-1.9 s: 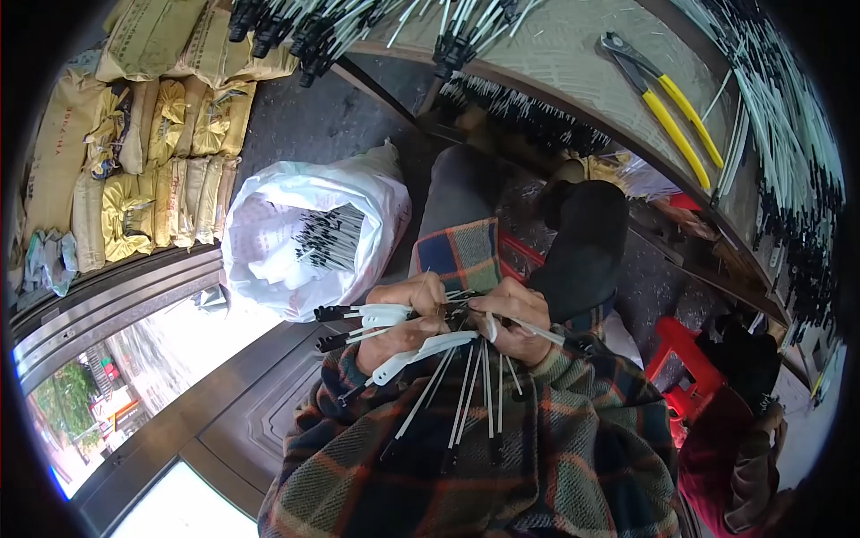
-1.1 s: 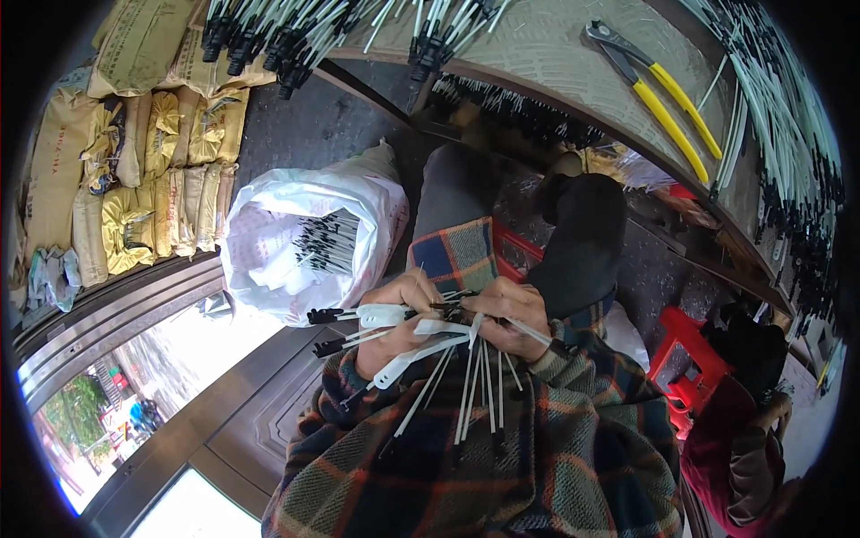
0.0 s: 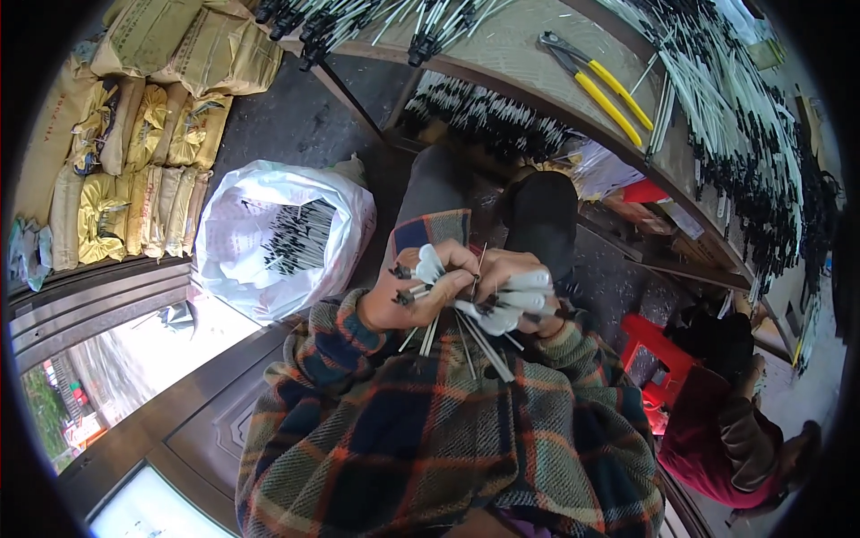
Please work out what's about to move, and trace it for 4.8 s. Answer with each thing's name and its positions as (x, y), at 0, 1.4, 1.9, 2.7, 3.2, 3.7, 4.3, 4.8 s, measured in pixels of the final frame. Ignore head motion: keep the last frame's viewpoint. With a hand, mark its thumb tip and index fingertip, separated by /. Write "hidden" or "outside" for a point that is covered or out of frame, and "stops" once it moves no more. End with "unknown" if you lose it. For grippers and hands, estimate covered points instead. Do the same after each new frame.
white umbrella rib assembly: (470, 303) (435, 238) (431, 226) (436, 250) (456, 276) (467, 296) (476, 298) (468, 295)
black plastic runner tube: hidden hidden hidden hidden (493, 188) (476, 282) (477, 279) (468, 278)
left hand: (467, 278)/(471, 276) (412, 249)/(416, 229) (409, 241)/(415, 217) (422, 266)/(428, 241) (446, 289)/(452, 258) (462, 301)/(477, 267) (469, 298)/(458, 266) (454, 298)/(448, 269)
right hand: (505, 315)/(487, 301) outside outside (558, 59)/(566, 54) (490, 218)/(512, 105) (506, 294)/(495, 226) (492, 284)/(487, 268) (484, 285)/(481, 272)

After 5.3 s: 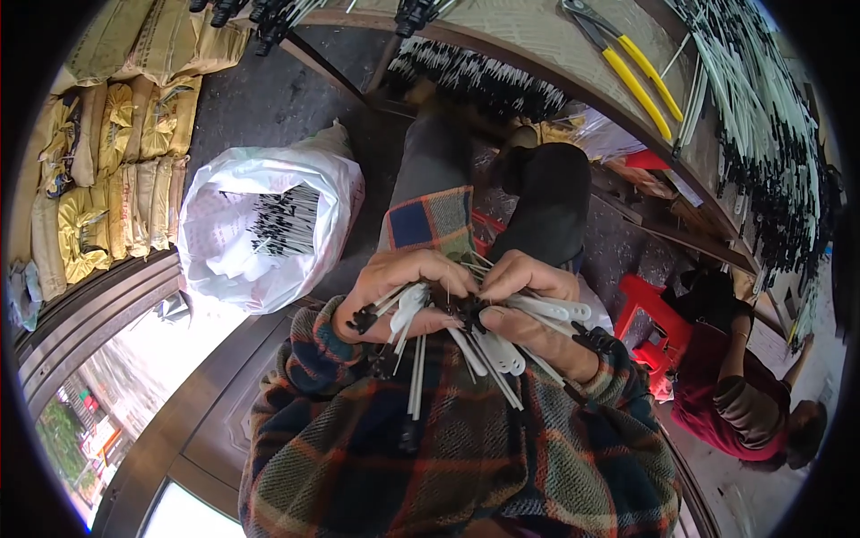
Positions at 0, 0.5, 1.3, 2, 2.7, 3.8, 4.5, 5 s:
left hand: (453, 331)/(449, 294) (456, 339)/(459, 295) (452, 328)/(459, 288) (462, 317)/(467, 277) (460, 318)/(470, 277) (406, 369)/(462, 265) (435, 325)/(439, 304) (440, 300)/(457, 276)
right hand: (482, 317)/(483, 299) (485, 314)/(486, 300) (470, 324)/(485, 283) (472, 321)/(487, 282) (464, 327)/(497, 287) (477, 336)/(478, 293) (479, 345)/(476, 303) (474, 338)/(469, 292)

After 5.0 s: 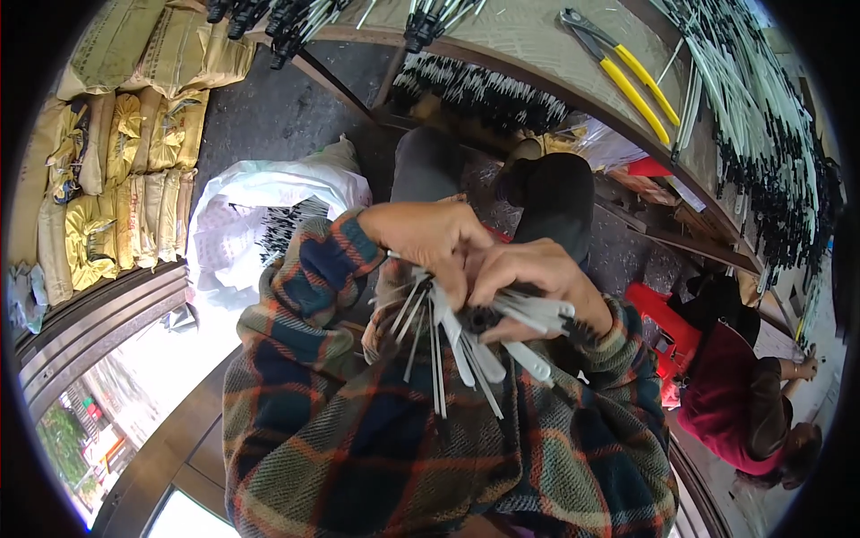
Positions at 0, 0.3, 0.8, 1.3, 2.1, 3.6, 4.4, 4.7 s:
white umbrella rib assembly: (473, 325) (492, 233) (492, 268) (479, 290) (471, 318) (458, 297) (440, 294) (459, 306)
black plastic runner tube: (480, 319) (486, 303) (494, 276) (478, 293) (467, 319) (454, 297) (437, 293) (455, 307)
yellow-handled cutting pliers: (618, 67) (618, 67) (618, 67) (618, 67) (618, 67) (576, 254) (516, 286) (536, 327)
left hand: (452, 308)/(468, 285) (417, 279)/(416, 244) (475, 281)/(488, 241) (491, 323)/(486, 262) (489, 330)/(491, 296) (485, 316)/(484, 268) (476, 320)/(472, 260) (479, 348)/(503, 289)
right hand: (486, 342)/(481, 297) (504, 223)/(521, 207) (484, 293)/(511, 267) (556, 349)/(523, 273) (474, 312)/(495, 298) (583, 223)/(584, 225) (558, 274)/(551, 262) (572, 374)/(540, 321)

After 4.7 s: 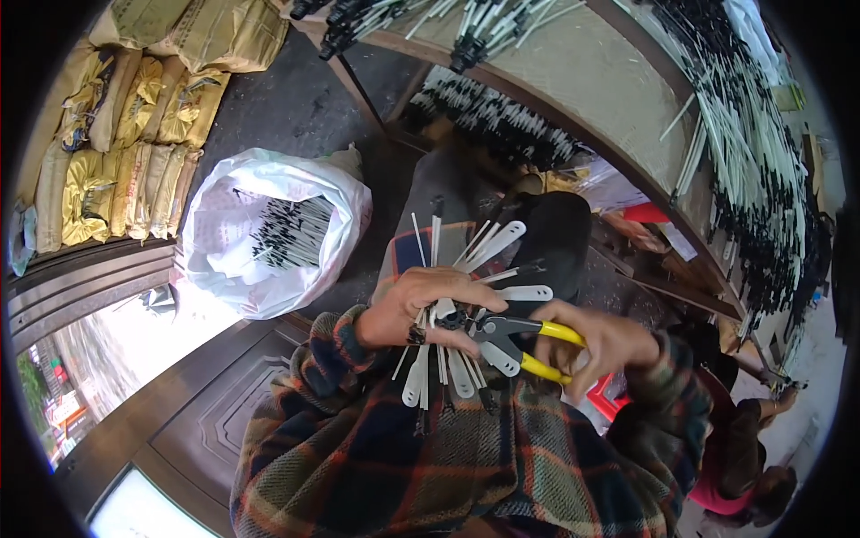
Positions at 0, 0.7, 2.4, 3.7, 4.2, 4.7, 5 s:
white umbrella rib assembly: (457, 317) (448, 320) (428, 232) hidden hidden hidden hidden
yellow-handled cutting pliers: (529, 344) (530, 340) (528, 286) (643, 134) stops
white plastic tying strap: hidden hidden hidden hidden hidden (628, 248) (628, 298)
left hand: (472, 362)/(502, 305) (466, 371)/(497, 302) (420, 255)/(434, 212) outside (490, 228)/(494, 223) (561, 286)/(590, 282) (596, 317)/(622, 321)
right hand: (561, 392)/(532, 340) (558, 360)/(544, 325) (533, 312)/(546, 286) (606, 232)/(602, 232) (617, 201)/(622, 198) (610, 278)/(610, 272) (596, 343)/(600, 334)

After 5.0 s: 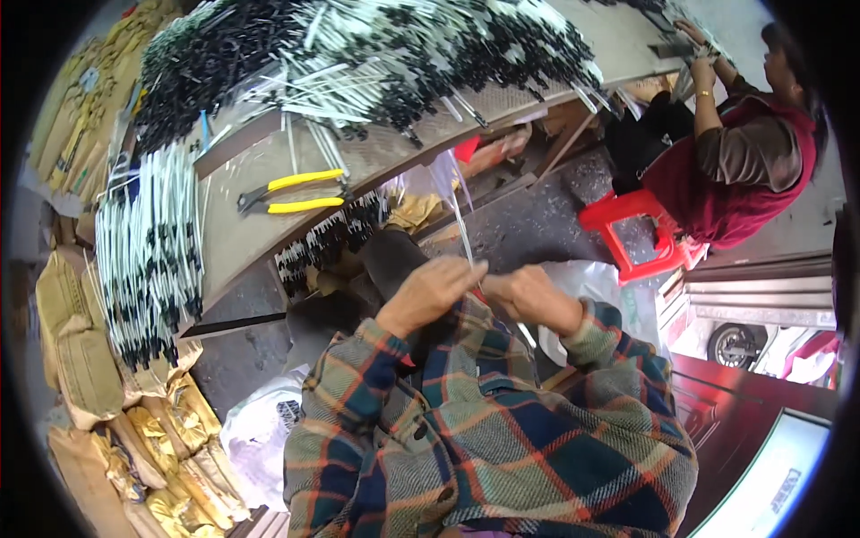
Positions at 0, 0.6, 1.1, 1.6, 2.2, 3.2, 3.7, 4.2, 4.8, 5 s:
white plastic tying strap: (468, 249) (444, 274) (446, 285) (443, 290) (432, 304) (477, 268) (305, 299) (92, 329) (160, 253) (192, 240)
large bundle of umbrella frames: (148, 256) (148, 256) (148, 256) (148, 256) (148, 256) (148, 256) (148, 256) (148, 256) (178, 242) (193, 221)
left hand: (462, 292)/(480, 270) (448, 341)/(451, 333) (437, 321)/(442, 313) (437, 345)/(444, 346) (448, 353)/(448, 332) (487, 344)/(489, 317) (250, 400)/(279, 392) (81, 402)/(79, 381) (150, 291)/(155, 283) (146, 280)/(157, 284)
right hand: (490, 303)/(485, 294) (436, 181)/(422, 184) (458, 212)/(446, 213) (446, 169)/(449, 163) (446, 181)/(444, 179) (544, 336)/(541, 332) (360, 387)/(328, 359) (129, 204)/(125, 226) (212, 223)/(220, 232) (233, 205)/(235, 216)

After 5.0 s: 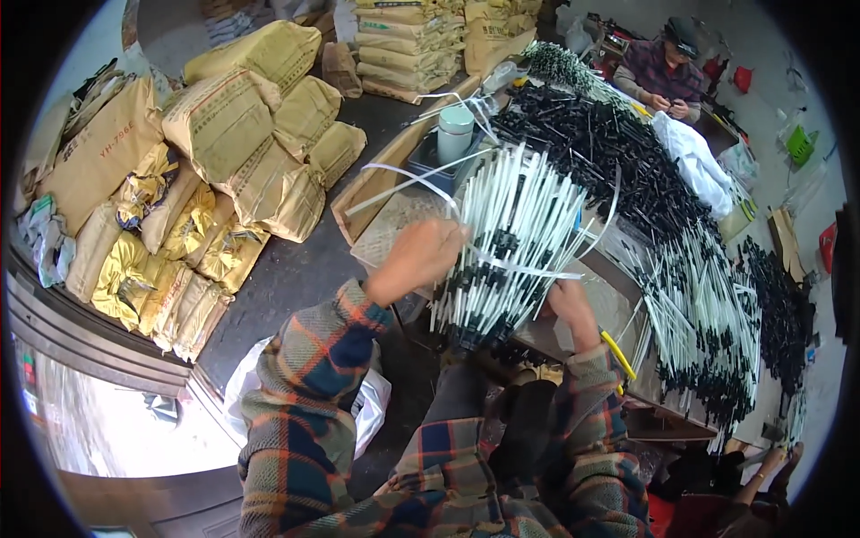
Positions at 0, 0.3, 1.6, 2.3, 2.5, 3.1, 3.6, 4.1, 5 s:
white plastic tying strap: (511, 266) (475, 214) (484, 271) (481, 381) (464, 431) (487, 262) (506, 248) (494, 294) (477, 481)
large bundle of umbrella frames: (508, 245) (490, 246) (479, 284) (462, 337) (452, 355) (500, 168) (520, 168) (508, 197) (398, 526)
left hand: (460, 236)/(453, 244) (413, 169)/(399, 175) (417, 274)/(435, 272) (422, 346)/(441, 338) (389, 188)/(409, 182) (435, 193)/(450, 177) (455, 164)/(477, 164) (428, 200)/(450, 195) (465, 462)/(479, 462)
right hand: (546, 284)/(536, 289) (547, 278)/(542, 284) (535, 298)/(534, 295) (535, 343)/(529, 346) (519, 356)/(506, 361) (565, 201)/(568, 178) (567, 162)/(552, 153) (574, 201)/(556, 194) (463, 457)/(456, 444)

